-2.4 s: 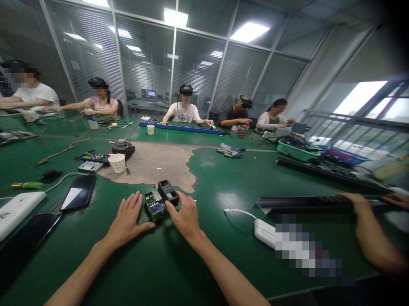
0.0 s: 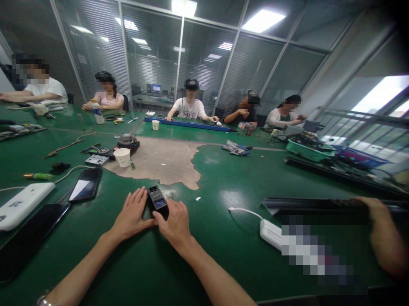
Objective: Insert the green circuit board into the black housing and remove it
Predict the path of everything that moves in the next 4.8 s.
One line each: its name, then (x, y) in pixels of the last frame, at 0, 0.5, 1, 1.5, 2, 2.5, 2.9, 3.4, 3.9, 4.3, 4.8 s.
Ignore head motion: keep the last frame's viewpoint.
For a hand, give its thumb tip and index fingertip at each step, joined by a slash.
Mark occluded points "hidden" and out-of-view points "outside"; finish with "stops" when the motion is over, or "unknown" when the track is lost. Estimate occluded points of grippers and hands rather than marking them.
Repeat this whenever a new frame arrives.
black plastic housing: (158, 202) (176, 191) (178, 195) (178, 195) (164, 191) (158, 195) (158, 199) (158, 202) (170, 187) (177, 194) (177, 195)
right hand: (157, 212)/(163, 202) (178, 200)/(180, 195) (179, 205)/(185, 195) (177, 205)/(185, 195) (165, 202)/(169, 197) (156, 204)/(162, 198) (157, 209)/(162, 203) (157, 214)/(164, 205) (172, 197)/(175, 192) (178, 201)/(181, 196) (175, 206)/(185, 193)

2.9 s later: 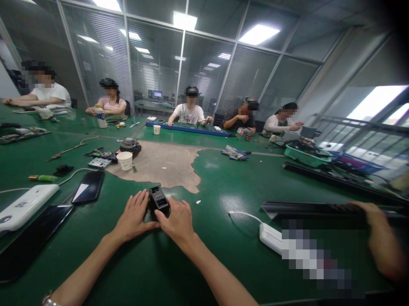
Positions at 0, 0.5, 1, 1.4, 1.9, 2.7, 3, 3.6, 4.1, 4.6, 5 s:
black plastic housing: (159, 201) (159, 204) (172, 189) (178, 196) (177, 197) (164, 194) (159, 198) (161, 203) (171, 190) (177, 196) (176, 197)
right hand: (158, 211)/(164, 205) (158, 215)/(165, 206) (173, 198)/(176, 193) (179, 203)/(182, 198) (175, 207)/(186, 195) (166, 205)/(170, 200) (159, 208)/(165, 202) (158, 215)/(167, 202) (173, 199)/(175, 194) (178, 204)/(183, 198) (177, 205)/(184, 198)

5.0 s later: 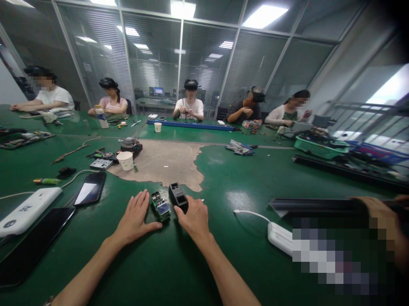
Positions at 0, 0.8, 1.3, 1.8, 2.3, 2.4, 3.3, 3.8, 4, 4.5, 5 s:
black plastic housing: (178, 197) (159, 199) (159, 207) (159, 204) (176, 194) (178, 196) (175, 194) (162, 199) (160, 202) (159, 208) (161, 199)
right hand: (178, 206)/(185, 198) (162, 211)/(167, 199) (159, 219)/(167, 205) (162, 213)/(167, 202) (180, 201)/(184, 193) (181, 202)/(185, 194) (179, 201)/(184, 194) (166, 210)/(171, 198) (163, 212)/(169, 200) (158, 219)/(165, 206) (163, 210)/(169, 200)

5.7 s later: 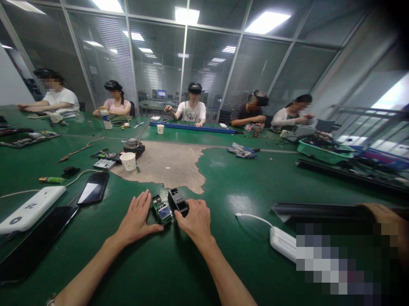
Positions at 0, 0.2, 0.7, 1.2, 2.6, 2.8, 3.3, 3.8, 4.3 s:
black plastic housing: (178, 202) (179, 202) (169, 197) (162, 204) (179, 194) (183, 198) (183, 199) (177, 197) (164, 207)
right hand: (179, 211)/(186, 206) (177, 211)/(187, 200) (174, 209)/(177, 202) (163, 215)/(169, 205) (182, 203)/(185, 198) (185, 204)/(189, 202) (181, 208)/(192, 195) (181, 205)/(184, 198) (166, 218)/(171, 205)

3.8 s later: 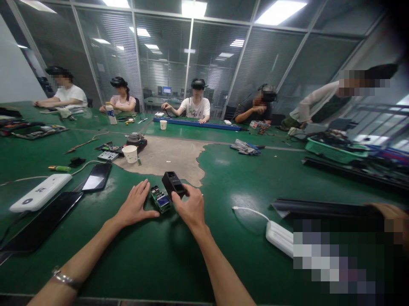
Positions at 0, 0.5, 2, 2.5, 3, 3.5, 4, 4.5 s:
black plastic housing: (173, 185) (160, 194) (170, 182) (177, 193) (178, 193) (155, 193) (153, 200) (154, 199)
right hand: (176, 193)/(180, 187) (162, 204)/(167, 193) (170, 190)/(176, 184) (177, 200)/(184, 192) (178, 200)/(184, 191) (155, 204)/(162, 193) (150, 215)/(162, 192) (154, 208)/(158, 191)

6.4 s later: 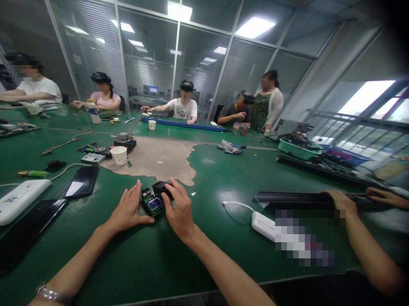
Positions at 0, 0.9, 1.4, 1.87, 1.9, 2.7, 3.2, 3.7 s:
black plastic housing: (162, 190) (161, 186) (148, 197) (149, 200) (149, 200) (167, 187) (176, 193) (176, 194)
right hand: (167, 194)/(164, 184) (164, 196)/(173, 179) (152, 206)/(153, 199) (152, 210)/(154, 202) (152, 211)/(154, 203) (167, 196)/(168, 186) (176, 204)/(183, 187) (177, 203)/(182, 187)

